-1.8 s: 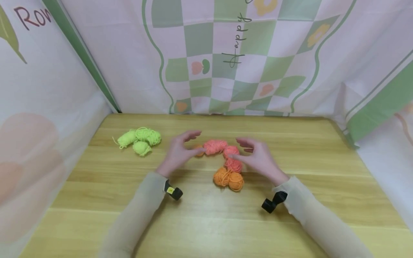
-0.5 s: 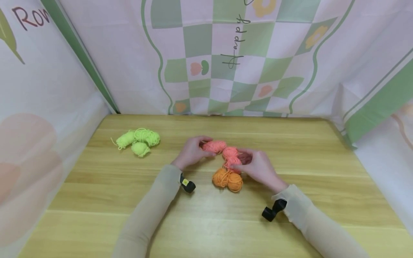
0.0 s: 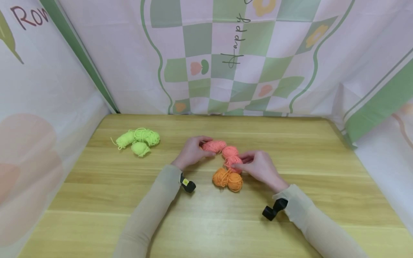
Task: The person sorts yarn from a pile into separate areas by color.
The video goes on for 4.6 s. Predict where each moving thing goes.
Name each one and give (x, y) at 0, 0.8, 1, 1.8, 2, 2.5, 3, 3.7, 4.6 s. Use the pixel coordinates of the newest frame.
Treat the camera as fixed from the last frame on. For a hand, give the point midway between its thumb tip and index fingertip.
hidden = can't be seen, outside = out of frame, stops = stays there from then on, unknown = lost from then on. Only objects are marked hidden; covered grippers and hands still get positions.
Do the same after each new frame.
pink two-lobed yarn skein: (232, 159) (236, 157) (239, 154) (257, 142) (262, 139) (276, 134) (290, 133) (305, 137) (308, 143)
right hand: (244, 162) (249, 158) (253, 155) (269, 142) (274, 140) (290, 135) (304, 133) (317, 138) (321, 144)

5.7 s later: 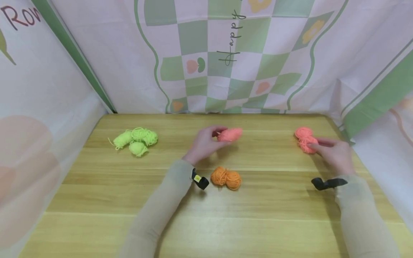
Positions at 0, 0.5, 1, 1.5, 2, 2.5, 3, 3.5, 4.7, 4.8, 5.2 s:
pink oblong yarn skein: (230, 135) (254, 136) (280, 145) (288, 151) (291, 138) (291, 141) (296, 142) (293, 142) stops
left hand: (238, 136) (261, 138) (286, 148) (295, 154) (298, 142) (298, 143) (298, 145) (300, 143) (288, 110) (286, 109) (266, 116)
right hand: (320, 142) (319, 142) (320, 142) (319, 142) (320, 142) (320, 142) (320, 142) (321, 141) (313, 126) (310, 126) (294, 129)

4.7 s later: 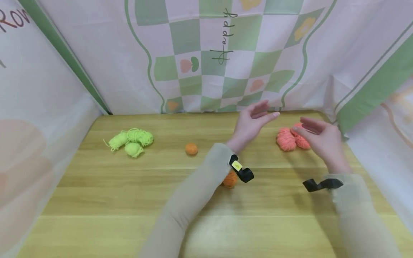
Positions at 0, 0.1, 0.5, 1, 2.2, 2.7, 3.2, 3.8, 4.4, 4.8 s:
small orange yarn ball: (192, 149) (192, 149) (192, 149) (192, 149) (192, 149) (192, 149) (191, 149) (192, 149) (192, 143) (192, 131)
orange two-lobed yarn skein: (229, 180) (229, 180) (229, 180) (229, 180) (229, 180) (229, 180) (220, 175) stops
left hand: (282, 107) (279, 107) (259, 114) (228, 115) (199, 135) (201, 145) (202, 148) (203, 148) (202, 141) (203, 129)
right hand: (307, 123) (304, 123) (288, 127) (270, 135) (238, 164) (233, 173) stops

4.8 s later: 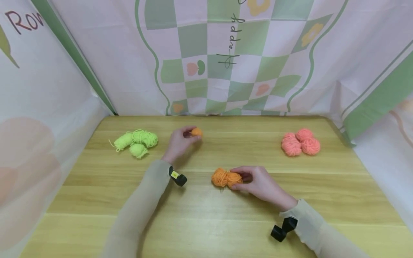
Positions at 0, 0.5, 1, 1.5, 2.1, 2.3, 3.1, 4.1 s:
small orange yarn ball: (196, 133) (205, 124) (216, 122) (214, 127) stops
orange two-lobed yarn skein: (226, 178) (226, 178) (227, 178) (227, 178) (236, 166) (242, 154) (247, 124) (229, 124)
left hand: (207, 132) (216, 123) (225, 122) (224, 126) stops
right hand: (239, 180) (240, 180) (240, 180) (240, 180) (250, 166) (256, 156) (261, 126) (240, 125)

